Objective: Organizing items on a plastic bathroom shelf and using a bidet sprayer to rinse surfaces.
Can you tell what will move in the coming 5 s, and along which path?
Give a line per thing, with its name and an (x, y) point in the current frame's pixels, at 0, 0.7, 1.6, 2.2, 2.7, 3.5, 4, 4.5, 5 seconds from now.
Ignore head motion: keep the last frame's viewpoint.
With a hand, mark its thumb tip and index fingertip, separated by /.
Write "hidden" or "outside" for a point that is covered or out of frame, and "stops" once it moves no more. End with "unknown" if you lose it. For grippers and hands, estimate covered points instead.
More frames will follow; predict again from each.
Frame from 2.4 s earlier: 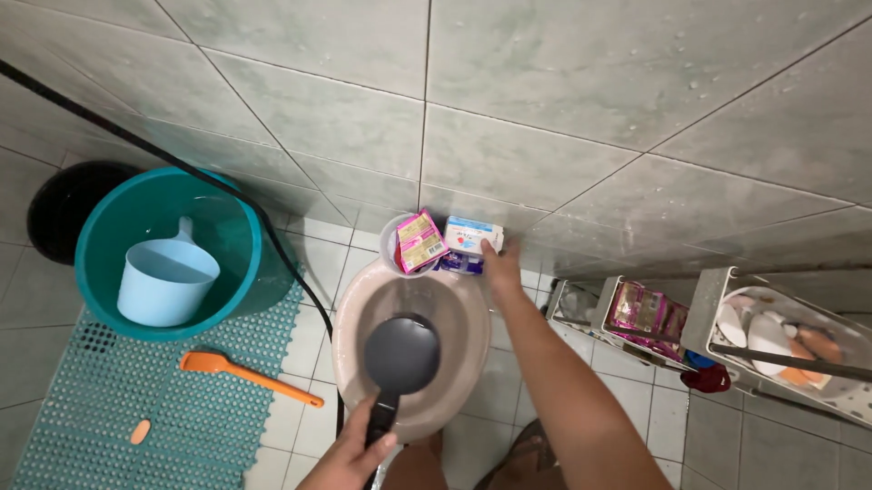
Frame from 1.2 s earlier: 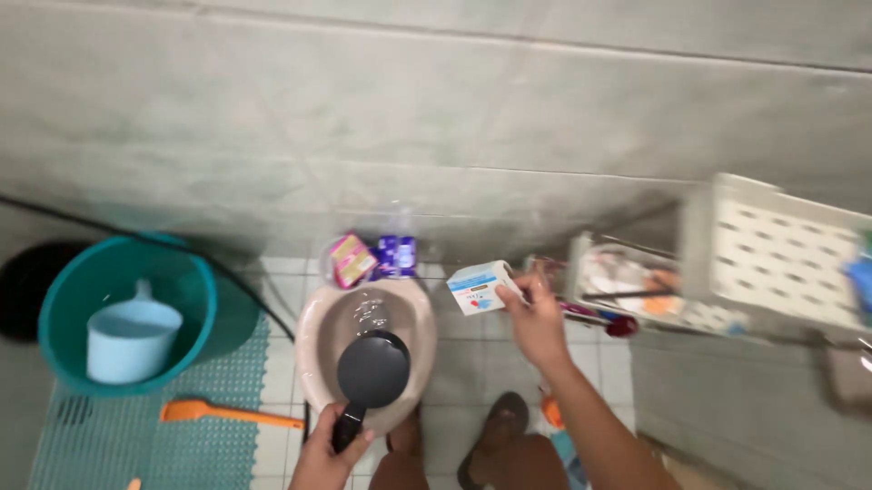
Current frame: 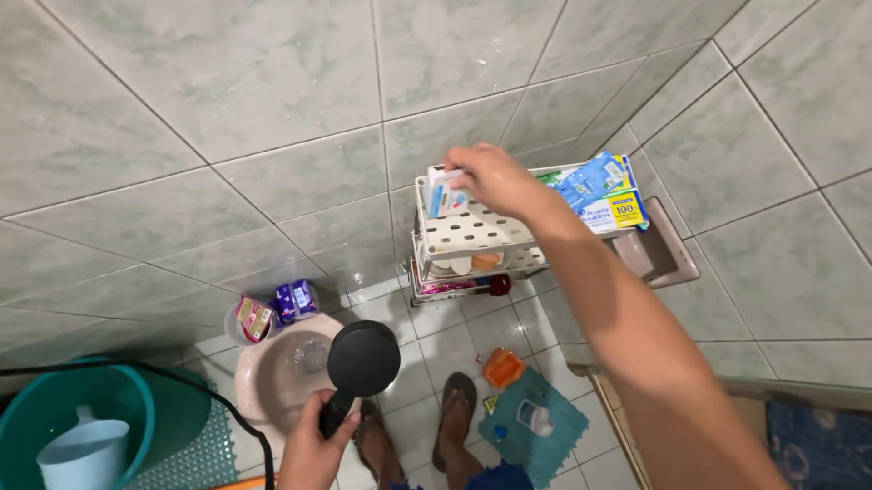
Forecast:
black handheld shower head: (362, 362) (372, 366) (377, 360) (377, 362) (376, 367) (398, 362) (386, 366) stops
blue sachet strip: (589, 181) (589, 181) (557, 201) (521, 164) (470, 181) (502, 174) stops
green and white Head & Shoulders sachets: (606, 210) (606, 210) (606, 210) (606, 210) (606, 210) (584, 198) (623, 162) (537, 199) (509, 194)
left hand: (356, 415)/(338, 399) (365, 421)/(345, 403) (367, 414)/(347, 394) (366, 415)/(347, 396) (367, 420)/(347, 400) (382, 411)/(363, 391) (373, 417)/(354, 399) (364, 420)/(343, 401) (368, 415)/(349, 396)
right hand: (447, 185)/(449, 168) (448, 173)/(447, 163) (586, 162)/(623, 138) (541, 162)/(524, 150) (481, 175)/(472, 157) (586, 204)/(598, 195) (620, 158)/(625, 142) (543, 167)/(535, 156) (526, 187)/(531, 179)

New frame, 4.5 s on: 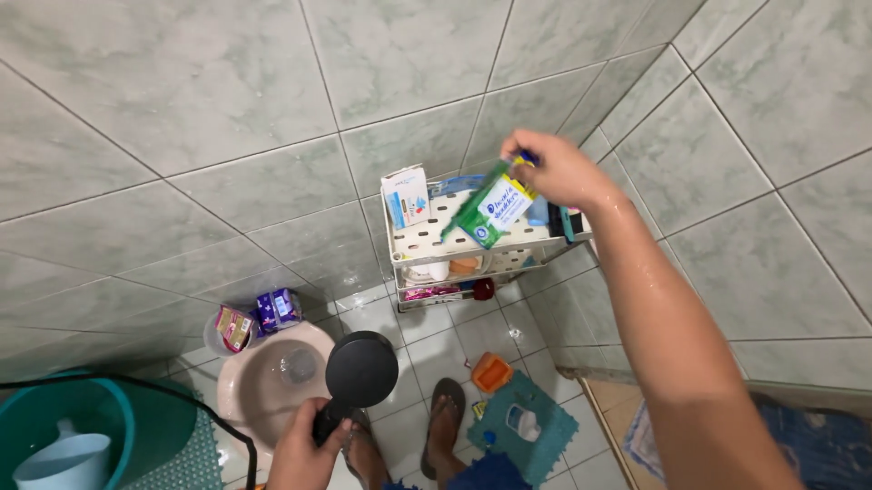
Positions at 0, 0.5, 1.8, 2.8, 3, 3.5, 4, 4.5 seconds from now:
black handheld shower head: (360, 372) (365, 369) (367, 374) (376, 373) (376, 372) (361, 377) (347, 386) (338, 392)
blue sachet strip: (456, 184) (456, 184) (456, 184) (456, 184) (456, 184) (454, 185) (455, 212) (454, 232)
green and white Head & Shoulders sachets: (496, 206) (480, 199) (472, 194) (477, 222) (475, 218) (467, 208) stops
left hand: (349, 423)/(328, 405) (353, 418)/(334, 400) (356, 422)/(335, 407) (361, 421)/(341, 402) (361, 421)/(340, 402) (349, 425)/(329, 410) (332, 438)/(314, 422) (326, 443)/(308, 427)
right hand: (516, 172)/(507, 162) (505, 192)/(509, 183) (503, 191)/(503, 180) (503, 215)/(507, 187) (494, 228)/(507, 195) (479, 190)/(479, 172) (473, 197)/(468, 183) (457, 227)/(477, 185)

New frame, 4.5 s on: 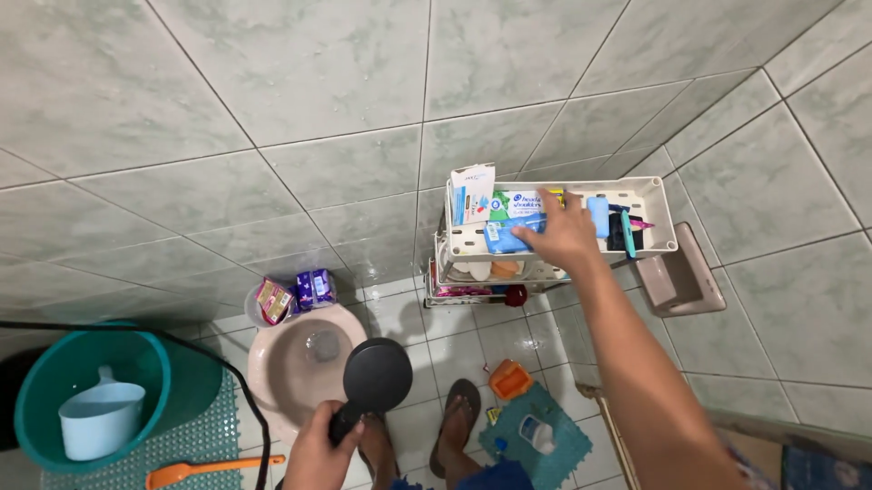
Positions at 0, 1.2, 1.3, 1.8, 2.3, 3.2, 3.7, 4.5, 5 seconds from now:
black handheld shower head: (376, 378) (381, 371) (382, 370) (387, 371) (404, 360) (416, 362) (425, 367) (429, 380) (435, 379)
bunch of blue and teal razors: (614, 225) (594, 210) (594, 209) (590, 203) (580, 294) (538, 271) (534, 264) stops
small pink sachet scrap: (639, 225) (639, 225) (639, 225) (639, 225) (639, 225) (639, 225) (639, 225) (613, 224) (498, 349)
left hand: (361, 427)/(344, 408) (364, 421)/(347, 402) (366, 419)/(350, 401) (371, 419)/(355, 398) (388, 404)/(373, 385) (399, 400)/(386, 376) (404, 403)/(393, 380) (409, 414)/(398, 392) (412, 416)/(400, 390)
right hand: (515, 229)/(540, 189) (579, 227)/(618, 199) (583, 229)/(614, 205) (603, 217)/(614, 207) (576, 301)/(572, 288) (552, 254)/(549, 238) (581, 282)/(580, 280) (640, 240)/(646, 235) (593, 325)/(589, 323)

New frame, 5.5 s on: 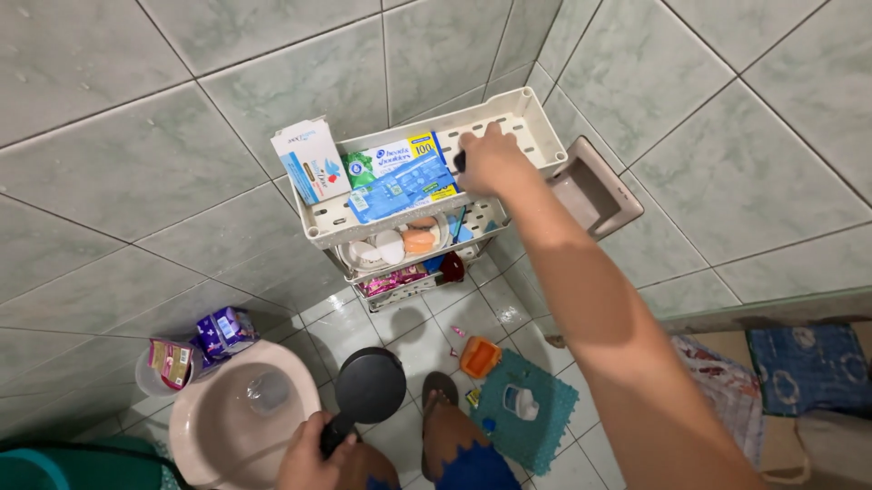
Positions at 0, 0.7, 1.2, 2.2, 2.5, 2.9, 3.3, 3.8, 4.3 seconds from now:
black handheld shower head: (369, 388) (361, 383) (356, 394) (343, 397) (333, 410) (317, 423) (313, 427) (262, 462) outside
blue sachet strip: (401, 188) (401, 188) (401, 188) (378, 198) (378, 199) (371, 185) (360, 174) (367, 181) (367, 181)
small black rectangular pad: (462, 162) (497, 212) (481, 218) (466, 225) stops
left hand: (356, 438)/(332, 418) (346, 437)/(325, 414) (344, 444)/(320, 420) (333, 454)/(306, 435) (321, 472)/(294, 453) (307, 487)/(280, 470) outside/(273, 472) outside outside
right hand: (460, 178)/(468, 140) (483, 237)/(466, 214) (461, 223)/(460, 200) (400, 202)/(377, 163) (405, 214)/(391, 172) (398, 206)/(384, 159) (388, 181)/(370, 158) (341, 207)/(332, 202) (214, 366)/(214, 361)

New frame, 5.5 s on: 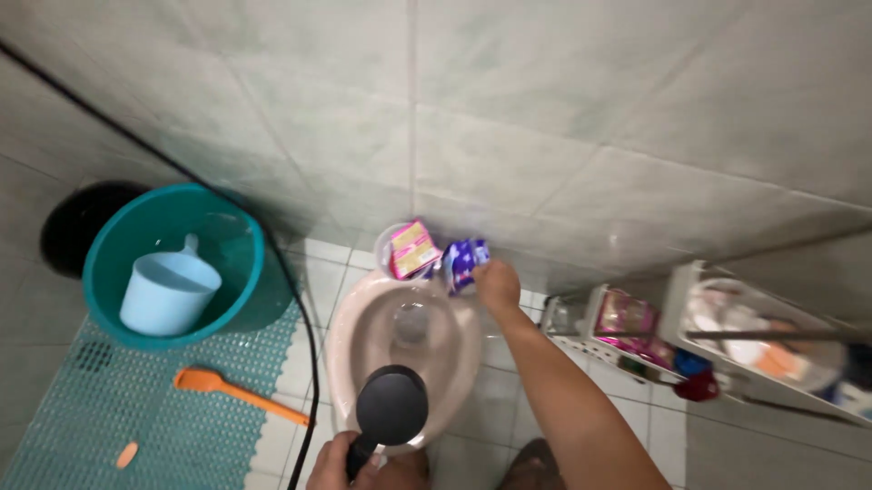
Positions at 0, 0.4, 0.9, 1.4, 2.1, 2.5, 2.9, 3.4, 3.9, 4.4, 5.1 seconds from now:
black handheld shower head: (391, 407) (451, 408) (610, 418) (644, 437) (574, 448) (460, 456) (360, 441) (360, 425) (367, 414) (372, 409) (371, 406)
purple sanitary pad pack: (466, 263) (570, 320) outside outside outside outside stops
clear plastic cup with pink sachets: (409, 250) (409, 250) (409, 250) (409, 250) (409, 250) (409, 250) (409, 250) (410, 246) (424, 245) (469, 266) (460, 248)
left hand: (376, 459)/(356, 436) (425, 463)/(412, 434) (571, 485)/(552, 437) outside/(588, 463) outside/(521, 483) outside outside/(322, 487) (351, 484)/(327, 455) (355, 471)/(332, 444) (357, 461)/(339, 435) (355, 457)/(334, 432)
right hand: (475, 271)/(480, 279) (630, 352)/(644, 333) unknown

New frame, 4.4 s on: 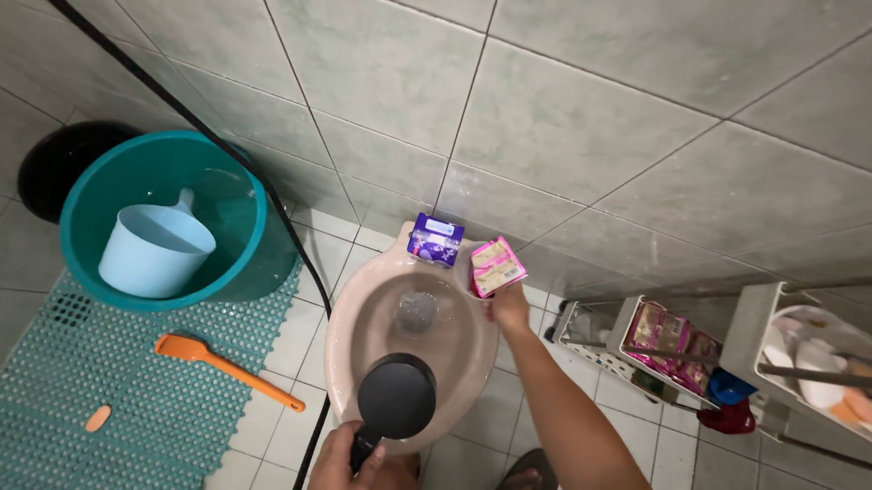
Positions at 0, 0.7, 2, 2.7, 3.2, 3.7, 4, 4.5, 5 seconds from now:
black handheld shower head: (395, 399) (393, 395) (474, 393) outside outside outside outside outside outside
purple sanitary pad pack: (436, 240) (436, 240) (554, 263) outside outside hidden hidden hidden hidden
clear plastic cup with pink sachets: (495, 268) (498, 250) stops
left hand: (379, 448)/(361, 420) (376, 444)/(354, 417) (454, 464)/(430, 423) outside outside outside outside outside outside
right hand: (500, 280)/(498, 284) (441, 273)/(451, 230) (767, 379)/(826, 210) unknown

